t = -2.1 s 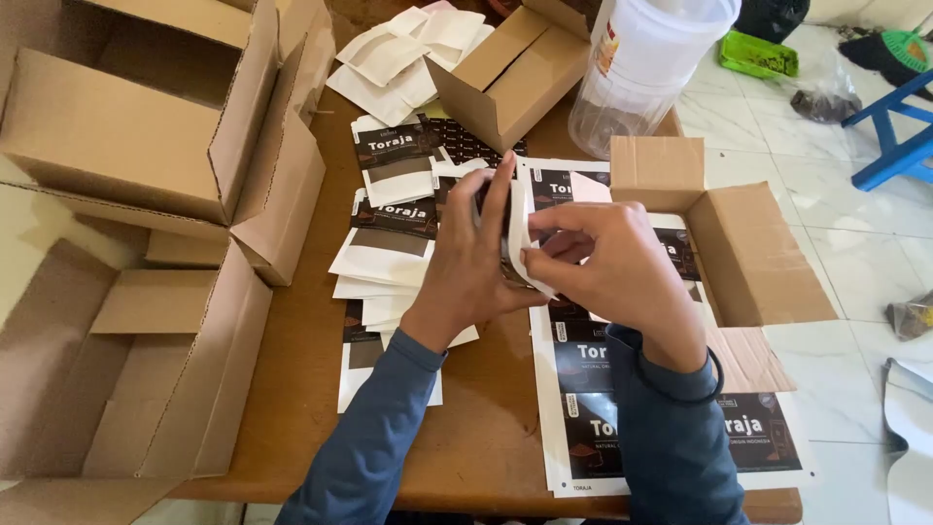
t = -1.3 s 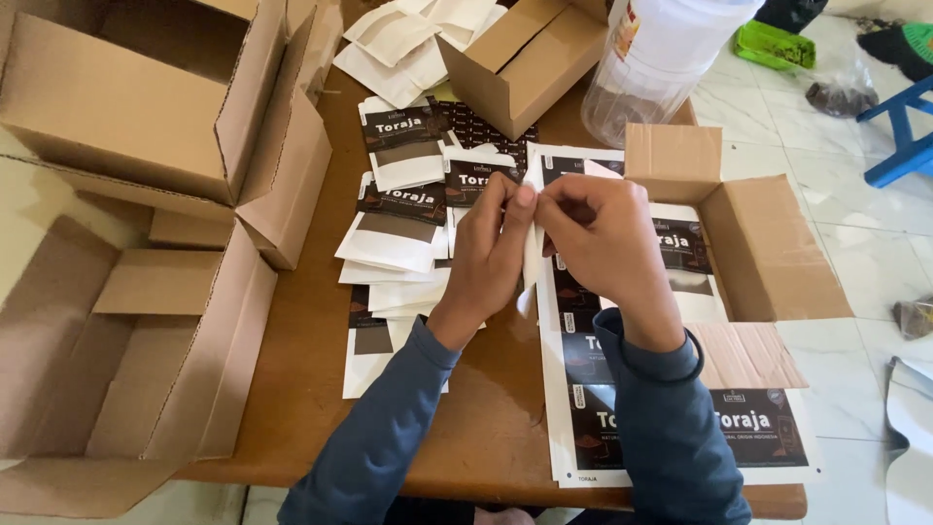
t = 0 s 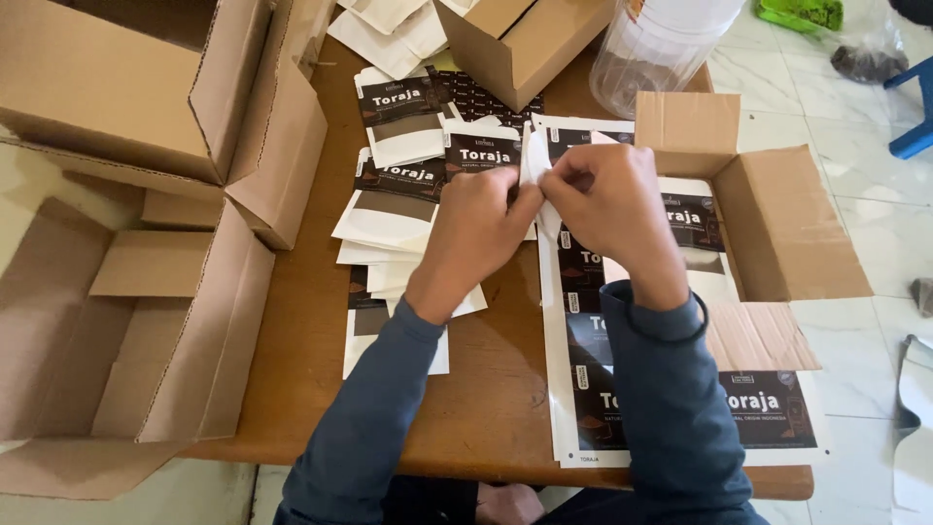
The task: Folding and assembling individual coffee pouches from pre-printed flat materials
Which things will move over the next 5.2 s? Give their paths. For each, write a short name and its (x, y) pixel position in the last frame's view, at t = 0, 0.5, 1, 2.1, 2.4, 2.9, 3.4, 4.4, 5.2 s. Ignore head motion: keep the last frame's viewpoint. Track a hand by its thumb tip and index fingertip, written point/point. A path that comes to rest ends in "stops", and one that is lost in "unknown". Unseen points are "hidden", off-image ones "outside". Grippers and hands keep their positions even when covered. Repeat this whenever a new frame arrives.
white Toraja coffee pouch with dark label: (538, 182) (524, 173) (529, 173) (508, 185) (486, 156) (452, 175) (464, 149) (515, 165) (533, 198)
left hand: (536, 189)/(513, 219) (512, 186)/(493, 141) (572, 248)/(500, 104) (561, 216)/(478, 133) (543, 203)/(447, 100) (408, 177)/(478, 84) (491, 151)/(465, 109) (463, 120)/(465, 107) (507, 137)/(509, 128)
right hand: (551, 178)/(551, 196) (547, 165)/(549, 173) (545, 182)/(557, 163) (537, 184)/(551, 140) (560, 241)/(542, 134) (504, 234)/(527, 113) (517, 200)/(518, 127) (549, 176)/(536, 150) (545, 139)/(545, 124)

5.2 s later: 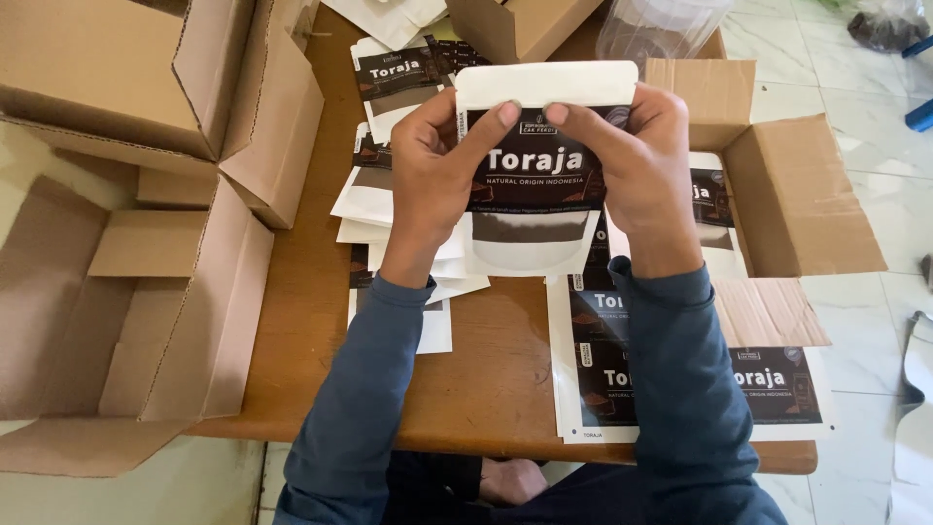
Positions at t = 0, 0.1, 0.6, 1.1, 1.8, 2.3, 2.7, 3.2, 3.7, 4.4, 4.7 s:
white Toraja coffee pouch with dark label: (536, 172) (535, 173) (529, 182) (526, 186) (511, 180) (507, 190) (503, 188) (499, 188) (500, 190) (509, 194) (515, 179)
left hand: (508, 106)/(511, 96) (508, 108)/(510, 101) (515, 117)/(508, 100) (523, 123)/(514, 123) (480, 105)/(470, 129) (519, 130)/(504, 135) (513, 128)/(502, 121) (493, 138)/(485, 130) (485, 139)/(476, 130) (519, 126)/(508, 128) (480, 112)/(480, 123)
right hand: (549, 108)/(550, 92) (548, 109)/(551, 97) (518, 117)/(535, 108) (525, 128)/(538, 114) (520, 117)/(530, 104) (521, 124)/(532, 107) (520, 129)/(528, 115) (540, 126)/(552, 128) (549, 122)/(552, 126) (516, 134)/(524, 119) (540, 126)/(554, 117)

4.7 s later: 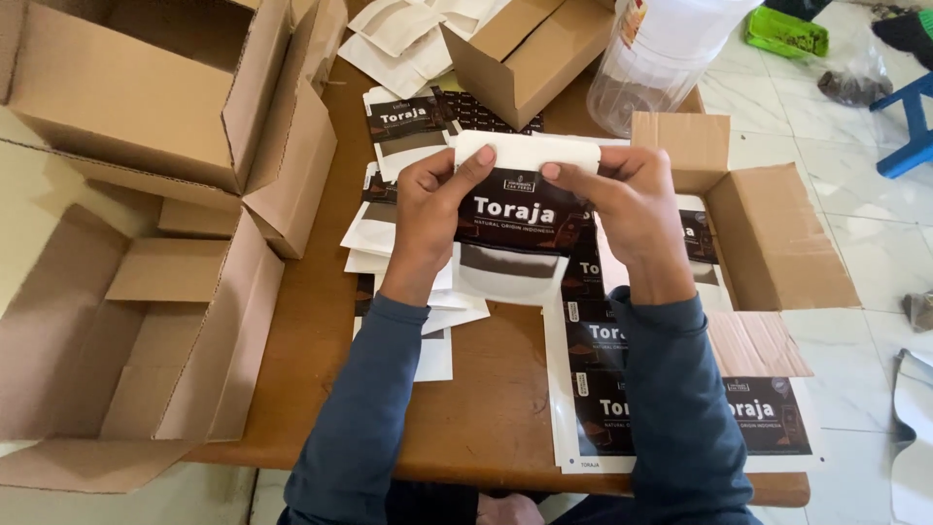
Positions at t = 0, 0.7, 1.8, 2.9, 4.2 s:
left hand: (486, 158)/(486, 168) (494, 163)/(501, 183) (480, 161)/(481, 181) (520, 174)/(509, 177) (477, 150)/(440, 204)
right hand: (541, 172)/(553, 165) (510, 174)/(537, 164) (548, 166)/(571, 178) (533, 179)/(538, 174) (560, 152)/(563, 167)

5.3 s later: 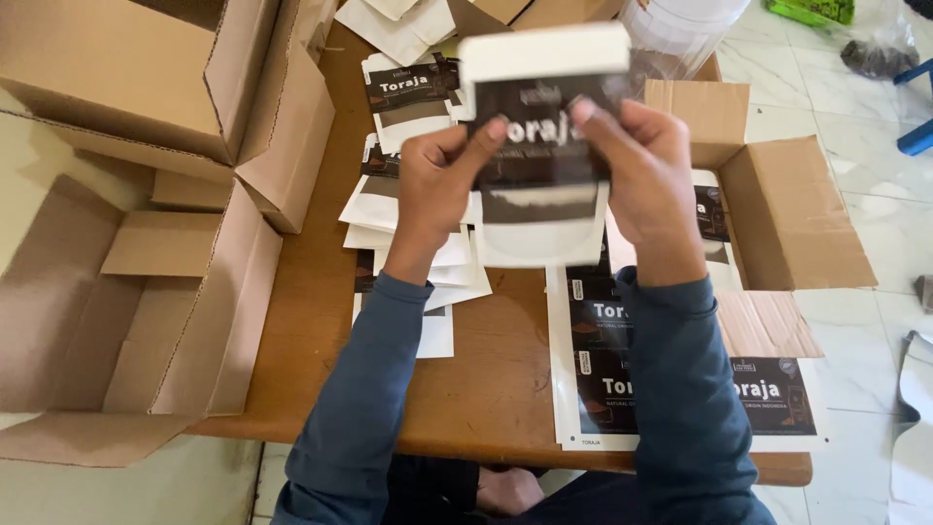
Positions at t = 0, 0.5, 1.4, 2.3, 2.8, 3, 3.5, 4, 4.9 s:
white Toraja coffee pouch with dark label: (542, 146) (536, 115) (534, 62) (496, 51) (529, 70) (516, 91) (522, 142) (515, 194) (524, 188)
left hand: (501, 126)/(454, 179) (523, 149)/(515, 175) (526, 162)/(518, 157) (487, 114)/(486, 131) (470, 109)/(481, 107) (462, 110)/(467, 106) (499, 112)/(490, 92) (517, 137)/(507, 126) (453, 115)/(479, 143)
right hand: (579, 112)/(576, 128) (539, 118)/(550, 129) (539, 159)/(548, 142) (502, 162)/(511, 166) (563, 115)/(553, 137) (556, 133)/(552, 157) (549, 125)/(554, 133) (524, 159)/(527, 153) (540, 134)/(548, 117)

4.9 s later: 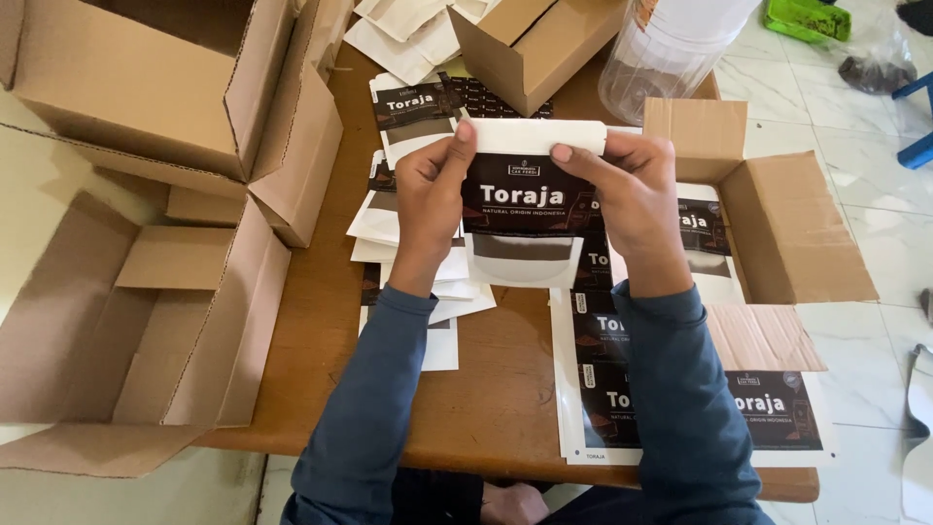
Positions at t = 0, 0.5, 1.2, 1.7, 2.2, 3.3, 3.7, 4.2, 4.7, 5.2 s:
white Toraja coffee pouch with dark label: (528, 204) (519, 172) (523, 131) (529, 124) (482, 107) (517, 99) (525, 94) (525, 88) (531, 74) (552, 84)
left hand: (459, 134)/(483, 161) (445, 127)/(472, 153) (468, 128)/(465, 169) (517, 147)/(512, 140) (455, 116)/(473, 131) (505, 145)/(506, 155) (512, 146)/(509, 154) (476, 141)/(482, 184) (505, 147)/(512, 168) (528, 176)/(521, 174)
right hand: (543, 152)/(551, 136) (532, 150)/(539, 162) (536, 150)/(534, 154) (530, 135)/(533, 147) (513, 184)/(513, 185) (551, 154)/(536, 172) (538, 166)/(531, 183) (536, 181)/(542, 184) (546, 171)/(544, 180) (548, 164)/(539, 188)

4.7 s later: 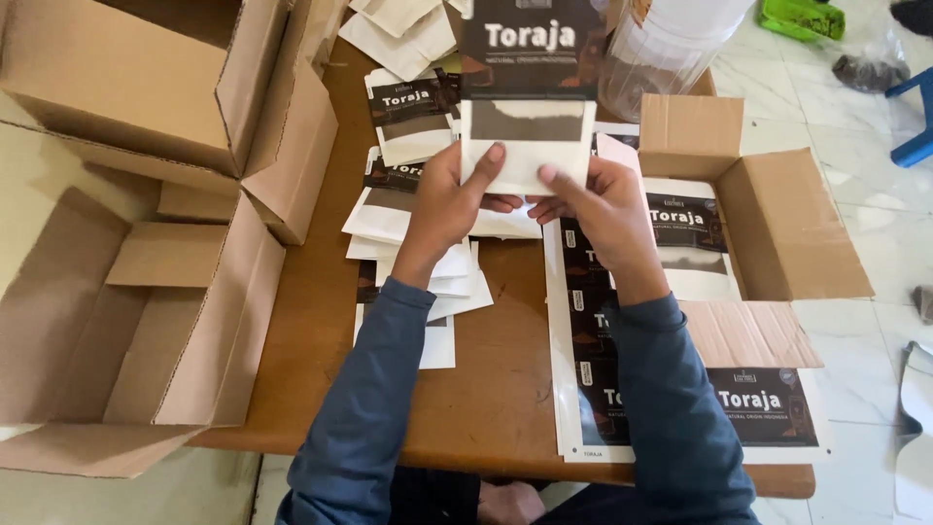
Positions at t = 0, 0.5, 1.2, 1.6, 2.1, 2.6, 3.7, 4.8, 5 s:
white Toraja coffee pouch with dark label: (528, 70) (549, 80) (556, 69) (491, 98) (502, 110) (514, 111) (512, 178) (517, 218) (515, 221)
left hand: (501, 143)/(509, 165) (525, 173)/(518, 171) (524, 165)/(485, 125) (522, 167)/(483, 99) (481, 132)/(485, 143) (468, 143)/(477, 168) (515, 156)/(493, 152) (463, 136)/(478, 175) (460, 134)/(477, 173)
right hand: (543, 168)/(541, 177) (545, 161)/(536, 185) (536, 176)/(538, 191) (507, 200)/(512, 196) (504, 179)/(560, 150) (568, 151)/(560, 162) (567, 151)/(558, 188) (568, 162)/(563, 185) (572, 160)/(564, 188)

